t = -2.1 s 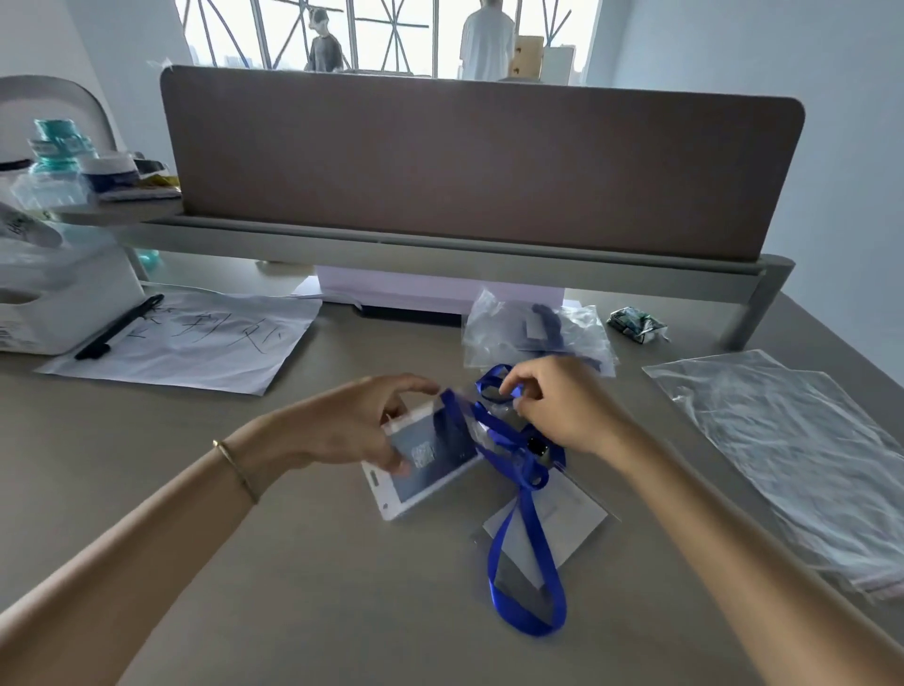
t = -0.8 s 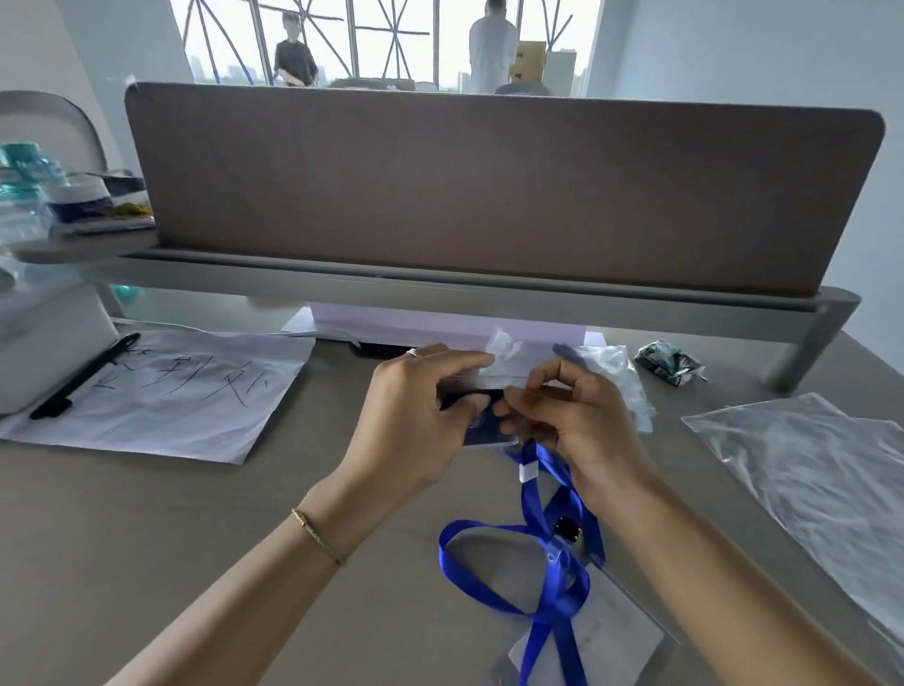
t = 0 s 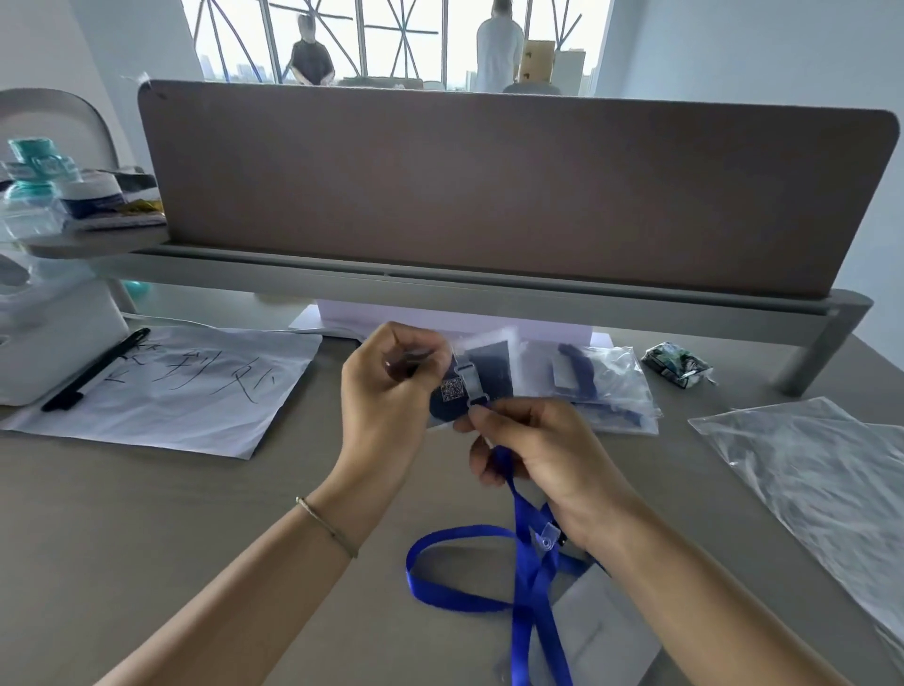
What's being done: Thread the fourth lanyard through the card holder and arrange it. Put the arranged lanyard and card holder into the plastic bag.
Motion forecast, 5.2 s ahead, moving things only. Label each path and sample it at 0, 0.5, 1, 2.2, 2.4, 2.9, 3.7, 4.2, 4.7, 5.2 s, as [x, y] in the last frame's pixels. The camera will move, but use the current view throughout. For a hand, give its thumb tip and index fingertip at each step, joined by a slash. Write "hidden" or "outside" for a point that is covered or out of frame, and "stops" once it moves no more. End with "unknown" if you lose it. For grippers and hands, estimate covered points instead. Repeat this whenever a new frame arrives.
clear card holder with navy card: [472, 376] [461, 370] [464, 504] [434, 332] [447, 371] [461, 477] [472, 362] [492, 369] [783, 480] outside
blue lanyard with white clasp: [506, 552] [494, 539] [505, 537] [453, 394] [455, 420] [472, 430] [469, 362] [488, 366] [779, 473] outside
left hand: [443, 356]/[446, 348] [423, 342]/[426, 330] [476, 430]/[479, 418] [386, 318]/[371, 304] [420, 336]/[414, 314] [445, 399]/[474, 389] [429, 334]/[430, 316] [441, 363]/[459, 338] [698, 480]/[721, 457] outside
right hand: [473, 412]/[460, 431] [474, 426]/[491, 478] [499, 462]/[528, 488] [456, 426]/[481, 478] [480, 436]/[514, 477] [499, 399]/[515, 432] [482, 405]/[475, 443] [516, 393]/[517, 433] [822, 491]/[855, 564] outside

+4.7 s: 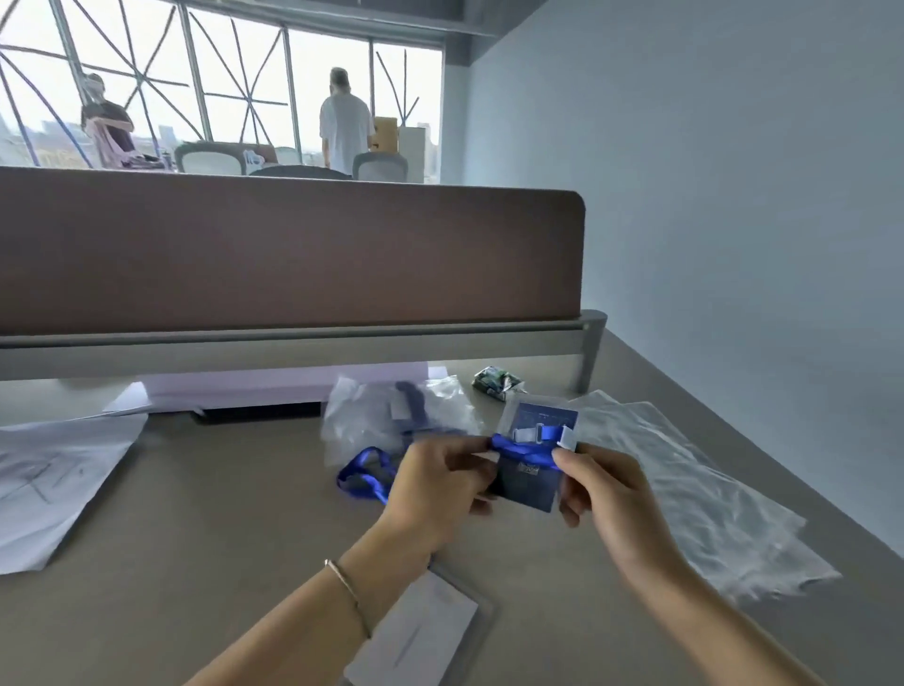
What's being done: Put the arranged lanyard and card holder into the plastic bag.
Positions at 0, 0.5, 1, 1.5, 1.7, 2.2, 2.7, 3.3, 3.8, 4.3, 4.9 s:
clear card holder with navy card: [534, 453] [808, 530] [851, 589] [833, 592] [792, 570] [706, 509] [676, 498] [673, 487] [701, 527] [752, 652] [624, 630]
blue lanyard with white clasp: [531, 448] [802, 516] [843, 572] [815, 573] [783, 552] [704, 495] [680, 490] [677, 477] [715, 533] [779, 669] [632, 636]
clear zip plastic bag: [681, 488] [681, 488] [693, 492] [705, 493] [705, 496] [668, 474] [673, 483] [677, 476] [681, 449] [714, 477] [598, 555]
left hand: [484, 469]/[500, 447] [732, 548]/[717, 527] [720, 553]/[709, 549] [707, 553]/[702, 532] [719, 555]/[719, 527] [712, 548]/[746, 517] [679, 541]/[720, 519] [599, 467]/[601, 470] [597, 339]/[599, 340] [608, 279]/[616, 274] [608, 532]/[627, 527]
right hand: [554, 454]/[575, 500] [841, 526]/[867, 579] [891, 585]/outside [868, 578]/[871, 592] [825, 557]/[854, 577] [741, 512]/[747, 538] [773, 510]/[788, 506] [761, 471]/[754, 470] [827, 375]/[812, 353] outside/[896, 278] [658, 521]/[630, 514]

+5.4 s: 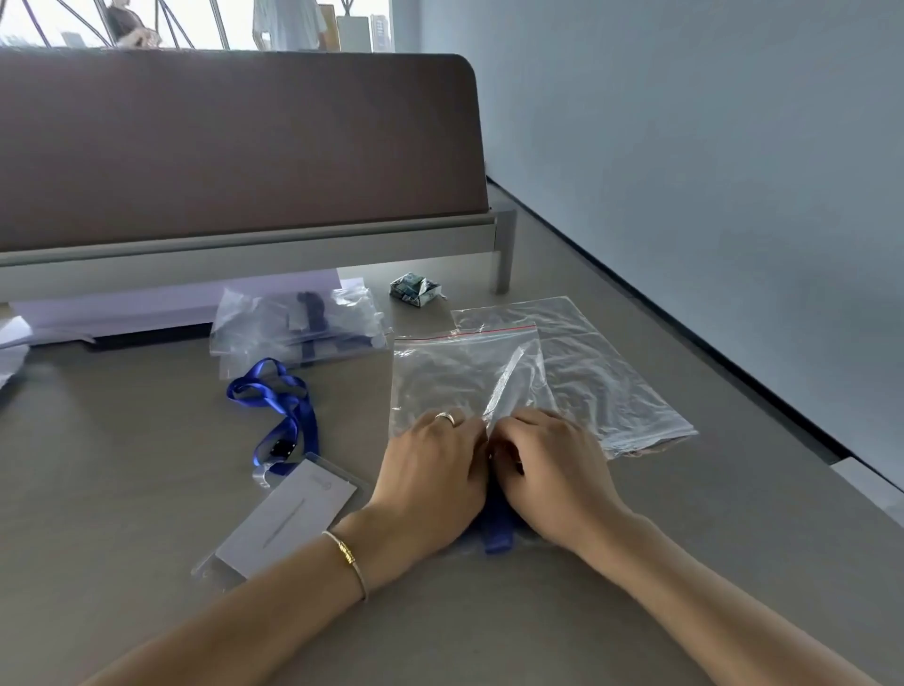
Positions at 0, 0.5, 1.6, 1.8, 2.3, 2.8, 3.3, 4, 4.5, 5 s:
clear card holder with navy card: [494, 512] [494, 512] [494, 512] [494, 512] [494, 512] [485, 492] stops
blue lanyard with white clasp: [496, 519] [496, 519] [496, 519] [496, 519] [496, 519] [492, 497] stops
left hand: [479, 443]/[478, 448] [469, 436]/[467, 409] [451, 365]/[449, 345] [444, 353]/[437, 316] [420, 337]/[431, 335] [403, 326]/[401, 310] [390, 343]/[391, 342] [382, 345]/[385, 347] stops
right hand: [504, 450]/[505, 460] [498, 441]/[496, 401] [476, 368]/[481, 334] [473, 368]/[480, 332] [484, 358]/[477, 329] [431, 327]/[428, 329] [421, 344]/[417, 338] [415, 348]/[412, 349] stops

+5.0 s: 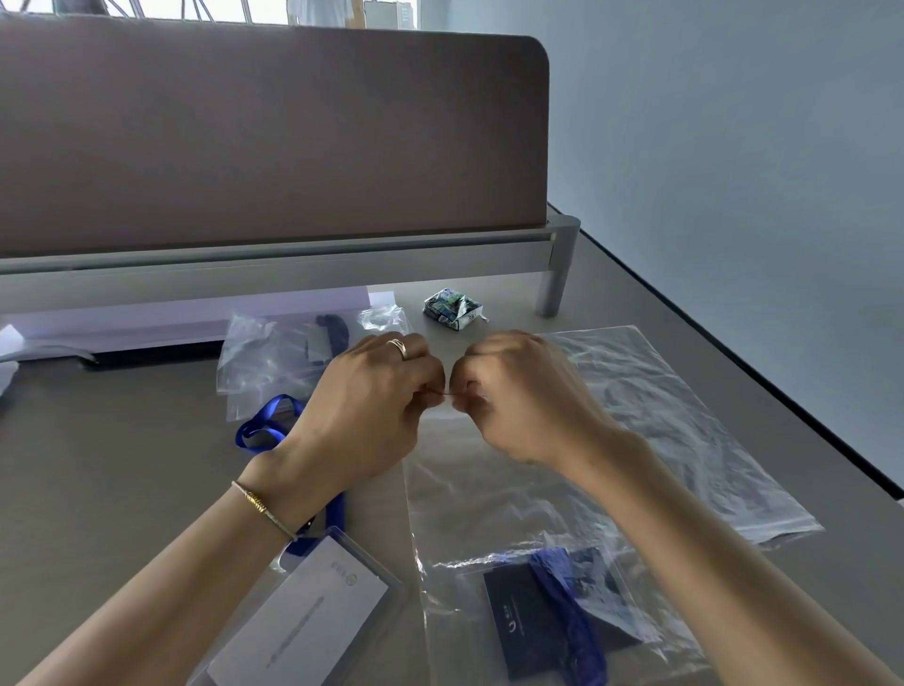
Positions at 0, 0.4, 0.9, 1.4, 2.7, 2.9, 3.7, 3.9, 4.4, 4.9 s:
clear card holder with navy card: [557, 612] [557, 613] [556, 613] [553, 614] [544, 617] [545, 617] [557, 618] [561, 622] [568, 656] [527, 515]
blue lanyard with white clasp: [568, 617] [568, 618] [570, 617] [569, 618] [561, 617] [562, 617] [568, 627] [570, 632] [570, 656] [524, 515]
clear zip plastic bag: [531, 530] [531, 530] [529, 527] [521, 524] [503, 522] [504, 522] [540, 538] [539, 546] [518, 545] [511, 490]
left hand: [424, 394]/[433, 395] [433, 396]/[443, 395] [424, 387]/[431, 387] [413, 383]/[418, 384] [420, 384]/[429, 387] [424, 385]/[430, 387] [506, 419]/[533, 420] [525, 495]/[546, 500] outside/[541, 609] [460, 466]/[510, 437]
right hand: [465, 397]/[458, 401] [461, 398]/[459, 401] [483, 386]/[478, 386] [497, 383]/[496, 383] [501, 379]/[516, 373] [505, 378]/[521, 374] [540, 365]/[541, 368] [541, 499]/[543, 490] outside/[536, 583] [573, 469]/[524, 457]

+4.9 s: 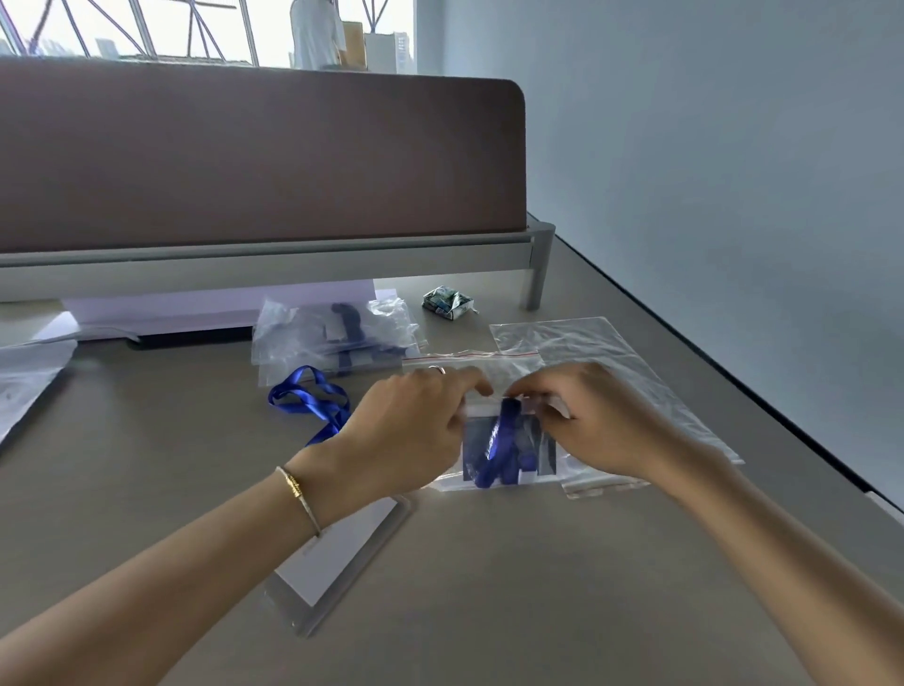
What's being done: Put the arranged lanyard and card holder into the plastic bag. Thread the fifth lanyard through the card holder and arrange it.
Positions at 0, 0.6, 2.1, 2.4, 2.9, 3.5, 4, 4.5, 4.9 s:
clear card holder with navy card: [507, 444] [502, 446] [466, 376] [408, 355] [330, 310] [317, 329] stops
blue lanyard with white clasp: [504, 444] [489, 449] [469, 382] [412, 359] [335, 311] [324, 328] stops
clear zip plastic bag: [494, 424] [490, 417] [468, 374] [406, 355] [335, 306] [323, 329] stops
clear card holder with white card: [335, 552] [335, 552] [335, 552] [335, 552] [335, 552] [335, 552] [323, 541] [190, 506] [250, 392]
blue lanyard with black buckle: [314, 400] [314, 400] [314, 400] [314, 400] [314, 400] [314, 400] [295, 428] [313, 463] [319, 461]
left hand: [455, 402]/[493, 382] [459, 456]/[481, 423] [421, 375]/[430, 336] [339, 336]/[337, 320] [299, 316]/[287, 287] [266, 355]/[270, 337] [334, 574]/[301, 477] [185, 522]/[184, 487] [237, 398]/[252, 400]
right hand: [543, 409]/[505, 402] [558, 459]/[516, 417] [525, 370]/[530, 320] [483, 337]/[484, 335] [390, 317]/[383, 284] [363, 340]/[350, 328] [339, 424]/[305, 434] [288, 436]/[294, 432] [259, 359]/[265, 363]

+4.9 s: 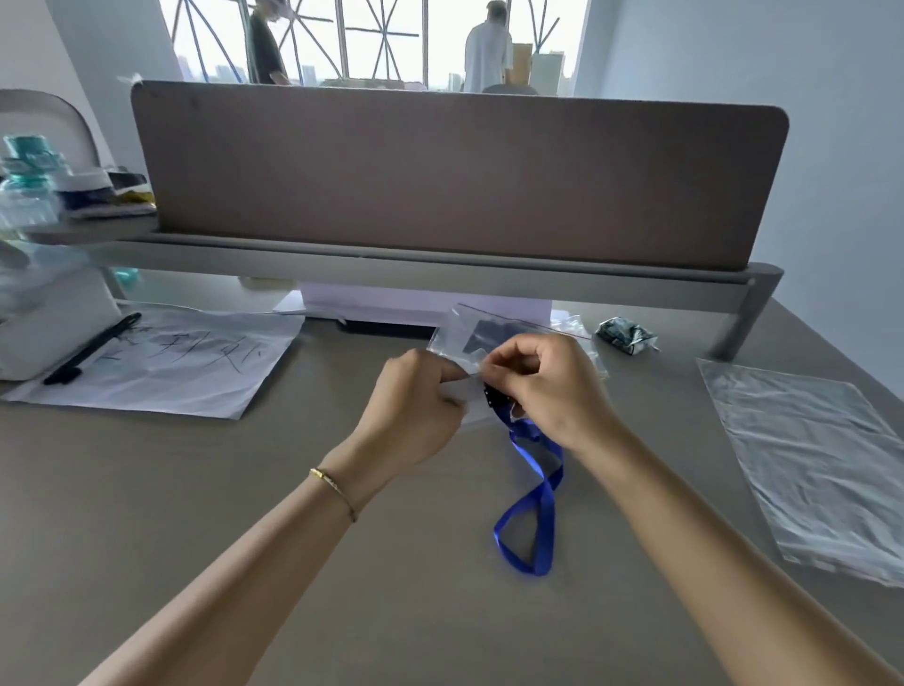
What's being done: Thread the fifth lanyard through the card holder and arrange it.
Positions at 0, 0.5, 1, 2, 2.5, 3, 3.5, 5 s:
clear card holder with white card: [463, 396] [475, 364] [459, 366] [458, 460] [443, 426] [449, 352] [450, 394] [469, 347]
blue lanyard with black buckle: [530, 481] [530, 486] [530, 485] [511, 558] [526, 479] [463, 436] [443, 408] [469, 361]
left hand: [451, 399]/[463, 404] [460, 381]/[480, 336] [456, 365]/[480, 340] [441, 399]/[445, 418] [428, 373]/[404, 381] [414, 320]/[416, 338] [431, 349]/[436, 356] [439, 329]/[452, 350]
right hand: [479, 367]/[484, 372] [487, 361]/[491, 377] [484, 359]/[480, 371] [472, 429]/[503, 450] [483, 372]/[506, 398] [435, 393]/[452, 425] [467, 420]/[472, 434] [472, 376]/[468, 419]

